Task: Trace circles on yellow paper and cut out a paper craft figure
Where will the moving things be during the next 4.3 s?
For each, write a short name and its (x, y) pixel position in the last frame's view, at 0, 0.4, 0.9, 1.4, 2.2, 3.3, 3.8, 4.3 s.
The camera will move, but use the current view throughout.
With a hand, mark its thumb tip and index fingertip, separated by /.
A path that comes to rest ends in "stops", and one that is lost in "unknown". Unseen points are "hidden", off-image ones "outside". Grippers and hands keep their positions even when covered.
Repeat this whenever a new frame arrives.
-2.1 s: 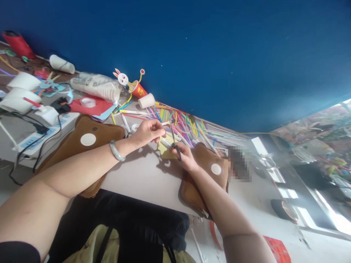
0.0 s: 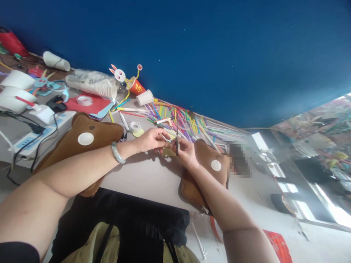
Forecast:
small yellow paper cutout: (167, 142) (169, 137) (166, 126) (166, 128) (166, 129) (167, 131) (168, 128) (165, 127)
left hand: (173, 145)/(169, 140) (171, 138)/(167, 141) (167, 127)/(162, 131) (165, 129)/(161, 131) (165, 130)/(161, 132) (167, 132)/(162, 131) (166, 130)/(166, 129) (165, 128)/(162, 127)
right hand: (168, 145)/(172, 148) (171, 142)/(174, 147) (169, 148)/(170, 153) (169, 149)/(170, 154) (169, 150)/(170, 154) (171, 145)/(172, 151) (174, 144)/(173, 150) (169, 147)/(171, 152)

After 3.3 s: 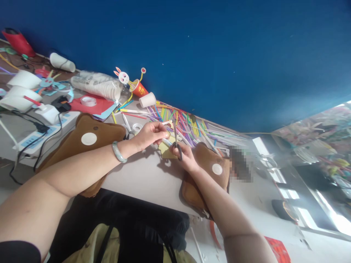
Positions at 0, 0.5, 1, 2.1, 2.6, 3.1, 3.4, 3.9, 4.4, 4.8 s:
left hand: (169, 134)/(165, 133) (168, 133)/(169, 131) (167, 130)/(164, 129) (169, 130)/(165, 131) (168, 131)/(164, 131) (168, 131)/(165, 132) (167, 131)/(165, 132) (167, 132)/(165, 131) (167, 131)/(164, 131) (164, 129)/(165, 128)

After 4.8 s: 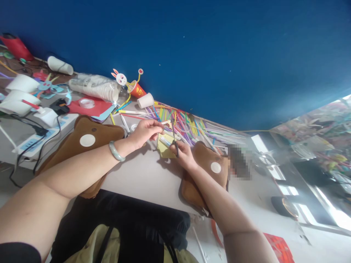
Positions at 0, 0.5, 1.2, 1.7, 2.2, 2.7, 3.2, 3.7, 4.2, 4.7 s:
black-handled scissors: (175, 142) (178, 141) (176, 137) (179, 136) (170, 139) (165, 143) stops
small yellow paper cutout: (165, 128) (159, 128) hidden hidden hidden hidden hidden hidden hidden (141, 129)
left hand: (162, 129)/(163, 128) (158, 128)/(160, 125) (148, 140)/(151, 139) (143, 144)/(145, 140) (155, 103)/(154, 103) (154, 102)/(155, 103) (152, 100)/(153, 101) (153, 102)/(155, 102) (160, 98)/(158, 98) (142, 132)/(138, 131)
right hand: (169, 144)/(175, 152) (173, 137)/(177, 147) (172, 138)/(178, 147) (174, 137)/(179, 146) (167, 141)/(174, 150) (163, 147)/(172, 152) (165, 146)/(173, 151) (165, 146)/(174, 150) stops

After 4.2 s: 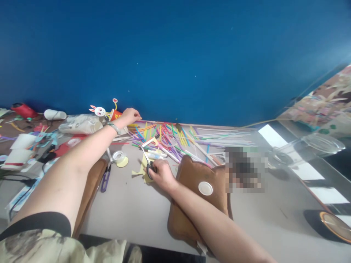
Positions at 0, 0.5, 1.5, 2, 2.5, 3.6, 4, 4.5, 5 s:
small yellow paper cutout: hidden (117, 158) hidden hidden hidden hidden hidden hidden (100, 154)
left hand: (140, 119)/(139, 119) (117, 162)/(116, 161) (102, 155)/(99, 155) (102, 154)/(102, 152) (98, 151)/(101, 152) (120, 166)/(122, 165) (131, 162)/(133, 160) (137, 167)/(140, 164) (135, 162)/(139, 162)

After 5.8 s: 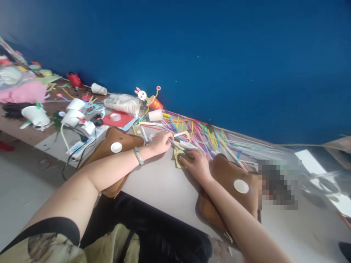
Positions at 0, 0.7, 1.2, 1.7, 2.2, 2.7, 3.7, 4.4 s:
red paper sheet: (118, 119) (118, 119) (120, 120) (107, 104) (144, 137) (164, 176) (161, 174) (163, 171)
left hand: (167, 141)/(172, 140) (118, 125)/(121, 124) (115, 121)/(114, 123) (101, 102)/(100, 101) (143, 131)/(139, 127) (158, 163)/(159, 154) (166, 200)/(166, 182) (160, 212)/(169, 186)
right hand: (181, 156)/(185, 155) (185, 155)/(186, 159) (185, 154)/(186, 159) (185, 154)/(186, 159) (183, 155)/(184, 158) (182, 155)/(183, 157) (182, 156)/(182, 157) (178, 159)/(180, 163)

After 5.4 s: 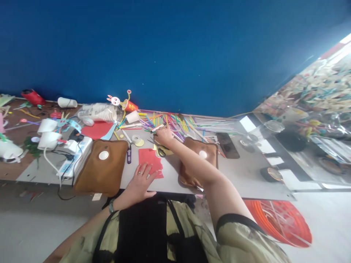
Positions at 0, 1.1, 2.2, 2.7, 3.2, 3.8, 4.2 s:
white and pink marker: hidden (177, 137) (181, 130) (178, 136) (174, 135) (173, 135) hidden
right hand: (156, 135)/(157, 134) (174, 129)/(174, 130) (176, 132)/(176, 137) (177, 132)/(176, 140) (175, 142)/(177, 142) (177, 143)/(179, 142) (170, 140)/(170, 138)

